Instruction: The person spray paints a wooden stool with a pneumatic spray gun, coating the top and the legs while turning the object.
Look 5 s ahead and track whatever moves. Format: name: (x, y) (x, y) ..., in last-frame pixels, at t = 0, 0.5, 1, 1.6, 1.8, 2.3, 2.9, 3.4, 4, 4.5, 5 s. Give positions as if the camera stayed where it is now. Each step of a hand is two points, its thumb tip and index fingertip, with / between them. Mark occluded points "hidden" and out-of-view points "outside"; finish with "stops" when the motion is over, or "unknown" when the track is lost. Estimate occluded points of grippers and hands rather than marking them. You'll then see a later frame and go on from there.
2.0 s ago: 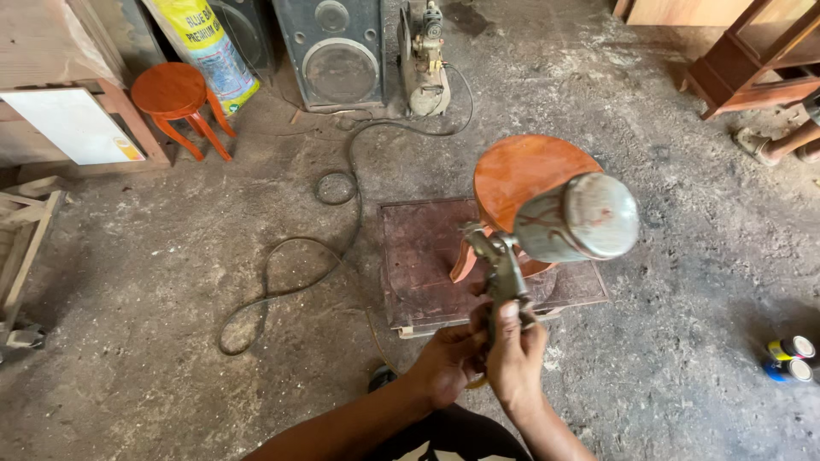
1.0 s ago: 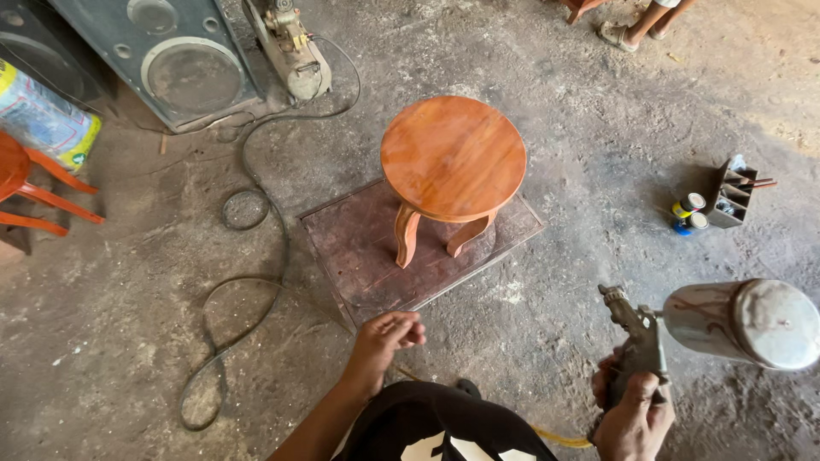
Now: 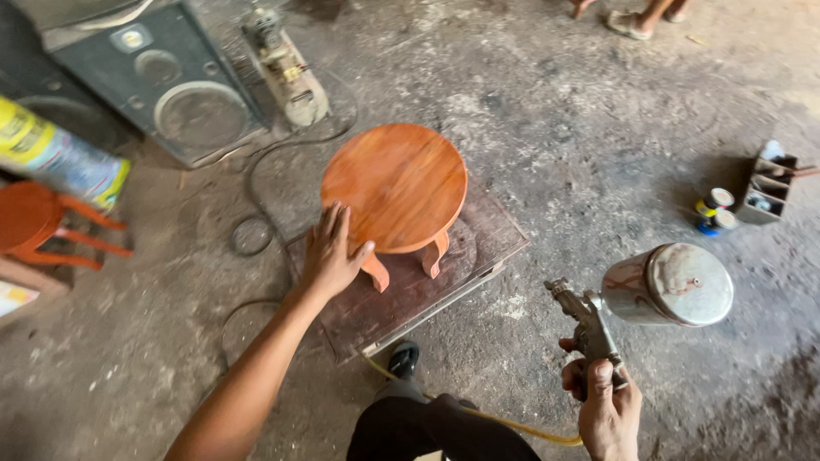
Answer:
metal spray gun with paint cup: (605, 311) (576, 311) (600, 308) (605, 303) (594, 303) (487, 286) (418, 310) (526, 362) (390, 374) (354, 374) (383, 355)
round orange wooden stool: (395, 191) (394, 192) (397, 189) (362, 223) (354, 214) (354, 214) (358, 217) (374, 219) (372, 236) stops
yellow air hose: (506, 423) (484, 405) (470, 391) (476, 381) (474, 382) (457, 385) (420, 396) outside (265, 448) (231, 455) (236, 454)
left hand: (370, 243)/(343, 204) (420, 132)/(409, 104) (356, 164)/(341, 161) (325, 251)/(321, 253) (321, 243)/(277, 214) (375, 208)/(371, 186) (349, 295)/(333, 272) (334, 242)/(343, 234) (287, 384)/(290, 377) (275, 394)/(282, 373) (259, 373)/(267, 354)
right hand: (604, 357)/(571, 341) (563, 350)/(547, 343) (585, 338)/(566, 328) (591, 339)/(571, 332) (572, 343)/(569, 325) (481, 334)/(479, 323) (418, 361)/(422, 337) (513, 407)/(498, 393) (364, 426)/(370, 434) (324, 423)/(334, 435) (355, 389)/(364, 404)

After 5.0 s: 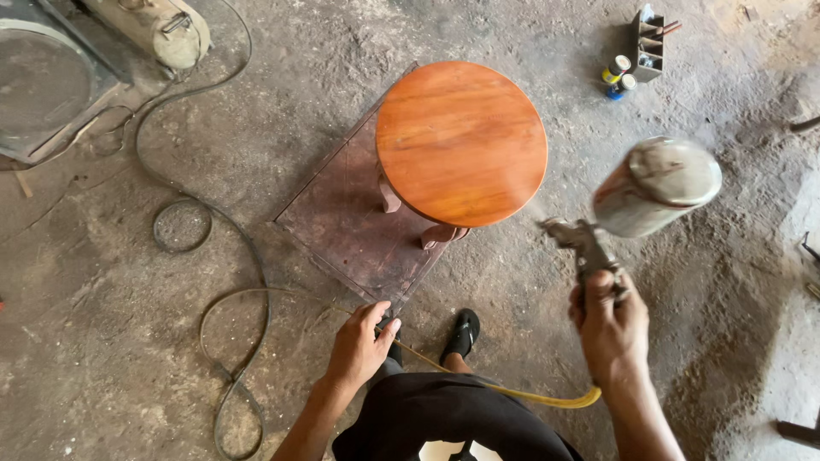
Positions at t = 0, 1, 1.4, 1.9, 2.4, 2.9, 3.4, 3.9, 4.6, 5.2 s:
metal spray gun with paint cup: (602, 234) (606, 204) (470, 207) (622, 179) (489, 177) (569, 157) (482, 140) (567, 118) (570, 71) (518, 78)
yellow air hose: (480, 383) (462, 363) (460, 366) (472, 347) (440, 345) (448, 346) (431, 330) (450, 323) (462, 302) (451, 309)
left hand: (396, 321)/(386, 303) (404, 311)/(394, 292) (420, 314)/(411, 294) (435, 300)/(420, 274) (467, 238)/(455, 223) (377, 209)/(401, 200) (371, 207)/(403, 203) (371, 204)/(405, 200) (376, 206)/(406, 201) (380, 205)/(408, 200)
right hand: (603, 270)/(585, 286) (600, 230)/(586, 247) (479, 248)/(476, 261) (608, 201)/(595, 228) (497, 215)/(488, 228) (564, 187)/(553, 215) (493, 173)/(485, 194) (562, 137)/(548, 171) (570, 80)/(555, 125) (536, 93)/(511, 131)

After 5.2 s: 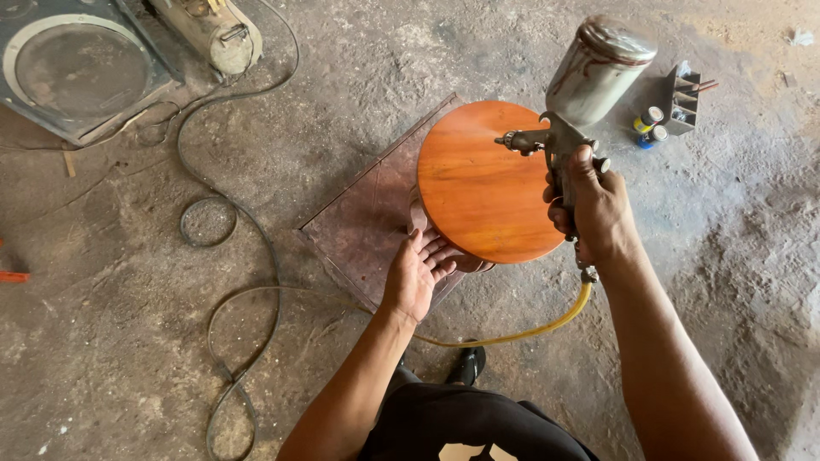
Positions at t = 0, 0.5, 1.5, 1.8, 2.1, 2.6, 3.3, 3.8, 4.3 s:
metal spray gun with paint cup: (570, 131) (651, 143) (571, 134) (601, 132) (565, 136) (542, 161) (549, 171) (551, 182) (558, 186)
yellow air hose: (477, 343) (523, 335) (425, 273) (435, 269) (422, 262) (424, 273) (424, 282) (428, 288) (427, 292)
left hand: (417, 231)/(442, 229) (403, 231)/(427, 231) (401, 197)/(427, 216) (403, 196)/(429, 217) (402, 193)/(429, 212) (403, 202)/(427, 212) stops
right hand: (588, 147)/(556, 178) (653, 158)/(621, 185) (572, 152)/(546, 187) (593, 144)/(565, 189) (565, 154)/(539, 193) (544, 184)/(525, 219) (548, 192)/(526, 230) (549, 205)/(531, 243) (551, 205)/(532, 245)

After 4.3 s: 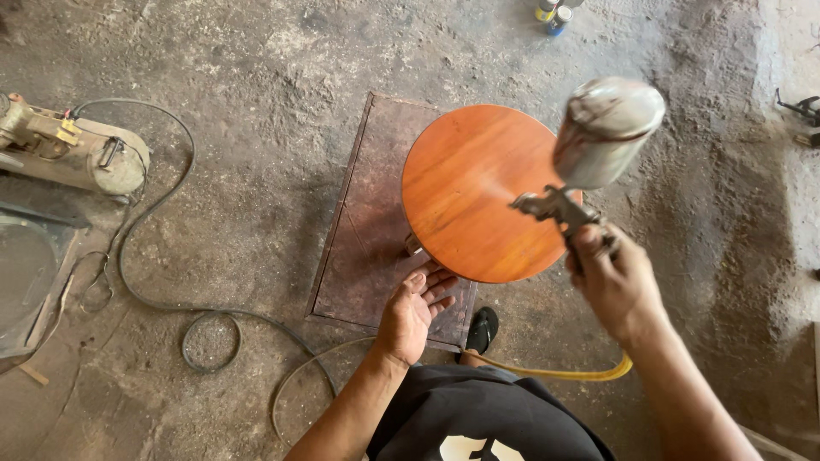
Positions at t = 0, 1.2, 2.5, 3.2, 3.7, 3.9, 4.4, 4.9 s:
metal spray gun with paint cup: (574, 197) (562, 233) (527, 286) (606, 256) (624, 248) (687, 227) (557, 309) (661, 280)
yellow air hose: (512, 369) (514, 378) (523, 380) (543, 393) (551, 391) (551, 386) (529, 379) (570, 412)
left hand: (418, 277)/(440, 261) (435, 287)/(455, 273) (456, 304)/(468, 284) (454, 304)/(469, 284) (464, 309)/(477, 287) (464, 310)/(477, 287) stops
right hand: (583, 225)/(577, 263) (576, 263)/(571, 295) (550, 323)/(552, 340) (623, 292)/(611, 323) (628, 280)/(619, 301) (674, 261)/(662, 287) (584, 351)/(585, 375) (663, 313)/(653, 344)

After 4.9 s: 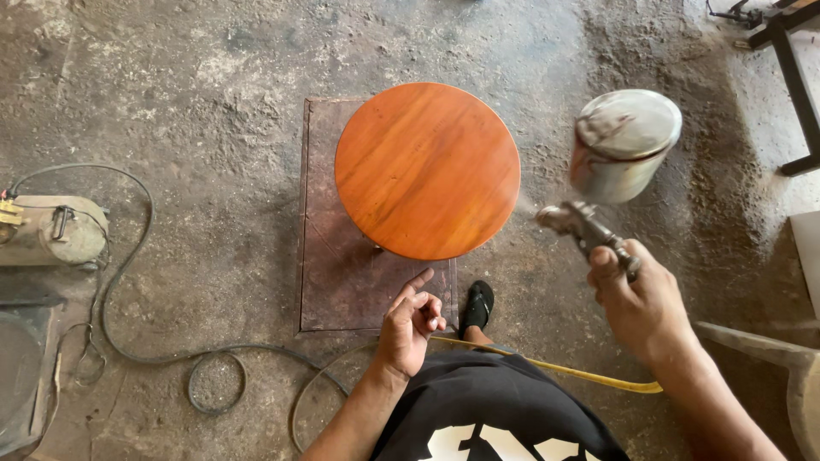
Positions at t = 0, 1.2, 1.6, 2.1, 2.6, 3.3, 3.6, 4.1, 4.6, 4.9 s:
metal spray gun with paint cup: (592, 215) (530, 294) (624, 242) (562, 278) (652, 202) (556, 273) (599, 245) (721, 149) (472, 207) (427, 233)
yellow air hose: (538, 364) (512, 345) (571, 361) (534, 360) (671, 353) (649, 395) (565, 406) (552, 362) (430, 387) (420, 405)
left hand: (422, 295)/(432, 272) (408, 286)/(417, 261) (395, 300)/(404, 293) (462, 328)/(471, 334) (504, 365)/(513, 367) (483, 336)/(488, 342) (497, 335)/(498, 331) (477, 366)/(467, 361) (345, 404)/(326, 402) (344, 417)/(325, 417)
right hand: (599, 246)/(601, 278) (554, 335)/(562, 342) (628, 278)/(628, 295) (610, 308)/(584, 306) (688, 238)/(640, 251) (600, 305)/(590, 312) (619, 279)/(601, 286) (799, 197)/(693, 209) (493, 228)/(495, 256) (455, 251)/(465, 280)

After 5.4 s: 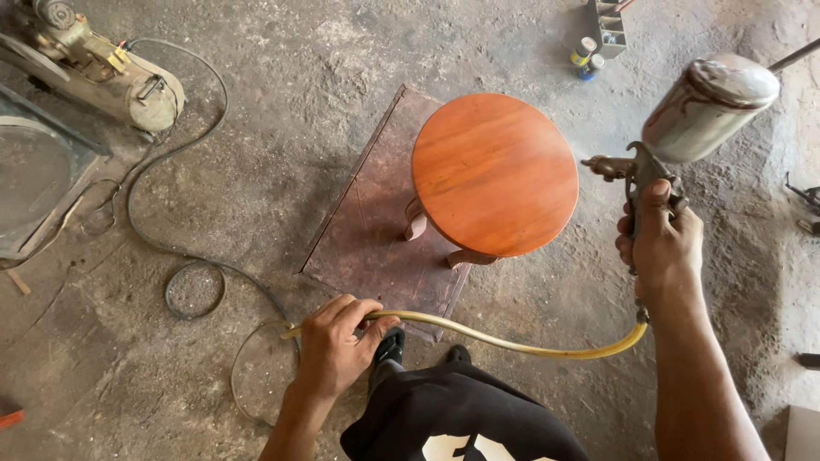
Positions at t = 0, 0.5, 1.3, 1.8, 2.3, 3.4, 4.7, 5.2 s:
metal spray gun with paint cup: (655, 163) (532, 154) (609, 213) (590, 237) (608, 262) (659, 260) (695, 215) (661, 210)
yellow air hose: (468, 332) (438, 326) (486, 354) (501, 356) (510, 372) (535, 366) (529, 355) (526, 358)
left hand: (396, 319)/(378, 310) (367, 308)/(354, 299) (433, 324)/(418, 314) (445, 325)/(434, 315) (464, 343)/(451, 328) (480, 331)/(470, 317) (456, 336)/(451, 319) (460, 333)/(455, 313)
right hand: (659, 176)/(629, 208) (553, 175)/(531, 208) (624, 240)/(605, 268) (606, 269)/(595, 289) (617, 298)/(606, 317) (666, 295)/(646, 314) (690, 237)/(663, 262) (672, 240)/(642, 269)

